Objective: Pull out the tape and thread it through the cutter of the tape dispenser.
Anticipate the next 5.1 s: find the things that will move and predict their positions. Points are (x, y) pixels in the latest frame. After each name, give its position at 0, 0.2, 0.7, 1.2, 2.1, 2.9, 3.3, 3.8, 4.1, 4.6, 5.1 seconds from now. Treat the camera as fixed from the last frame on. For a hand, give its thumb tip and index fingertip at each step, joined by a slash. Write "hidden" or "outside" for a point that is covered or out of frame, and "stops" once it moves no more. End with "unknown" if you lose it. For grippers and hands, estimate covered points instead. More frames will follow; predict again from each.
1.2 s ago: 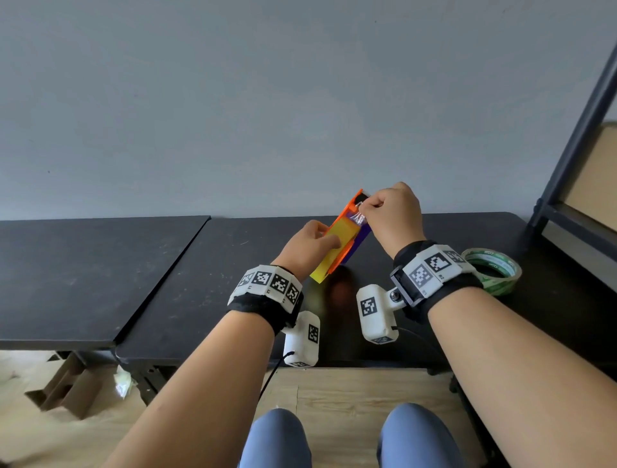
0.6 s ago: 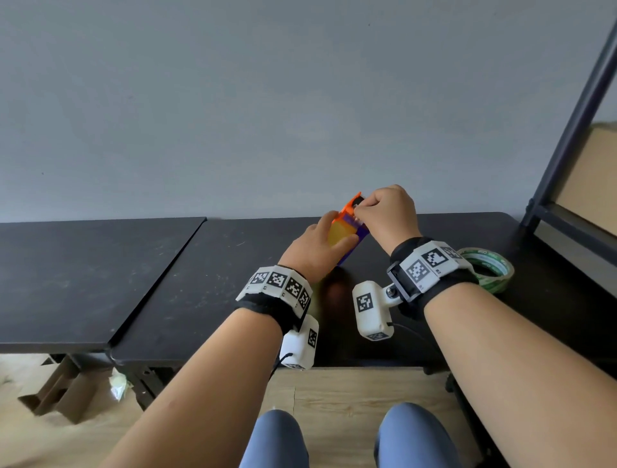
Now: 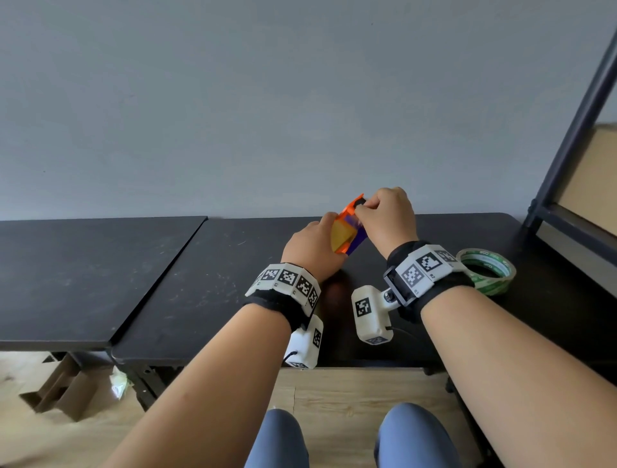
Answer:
orange and blue tape dispenser with yellowish tape roll: (347, 229) (345, 229) (344, 229) (340, 231) (332, 236) (329, 240) (342, 240) (343, 238) (345, 234) stops
left hand: (346, 251)/(338, 214) (343, 251)/(335, 217) (339, 247)/(330, 218) (334, 244)/(322, 219) (329, 247)/(320, 220) (327, 253)/(321, 220) (331, 251)/(339, 218) (325, 230)/(338, 201) (335, 214)/(340, 190) (326, 178)/(331, 176) (328, 191)/(331, 192)
right hand: (362, 206)/(365, 212) (362, 200)/(362, 206) (372, 193)/(372, 199) (383, 195)/(375, 196) (361, 217)/(360, 221) (376, 218)/(363, 210) (350, 231)/(347, 240) (353, 259)/(348, 247) (356, 252)/(352, 244) (341, 226)/(343, 232) (335, 220)/(336, 233)

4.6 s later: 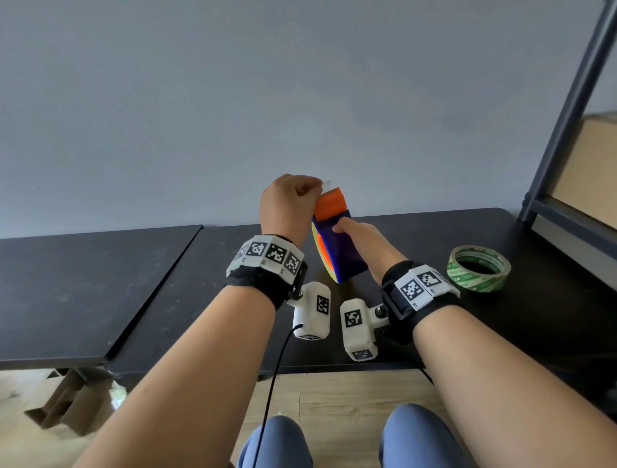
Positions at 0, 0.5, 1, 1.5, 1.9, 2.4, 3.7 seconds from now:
orange and blue tape dispenser with yellowish tape roll: (336, 236) (335, 236) (339, 235) (339, 233) (335, 230) (334, 246) (347, 248)
left hand: (315, 183)/(320, 181) (318, 195)/(321, 196) (316, 210)/(322, 213) (312, 219)/(324, 210) (299, 228)/(312, 210) (297, 259)/(312, 247) (359, 261)/(357, 235)
right hand: (333, 230)/(335, 236) (326, 224)/(329, 237) (329, 224)/(331, 239) (329, 233)/(332, 235) (339, 240)/(337, 233) (350, 251)/(345, 243) (464, 259)/(467, 256)

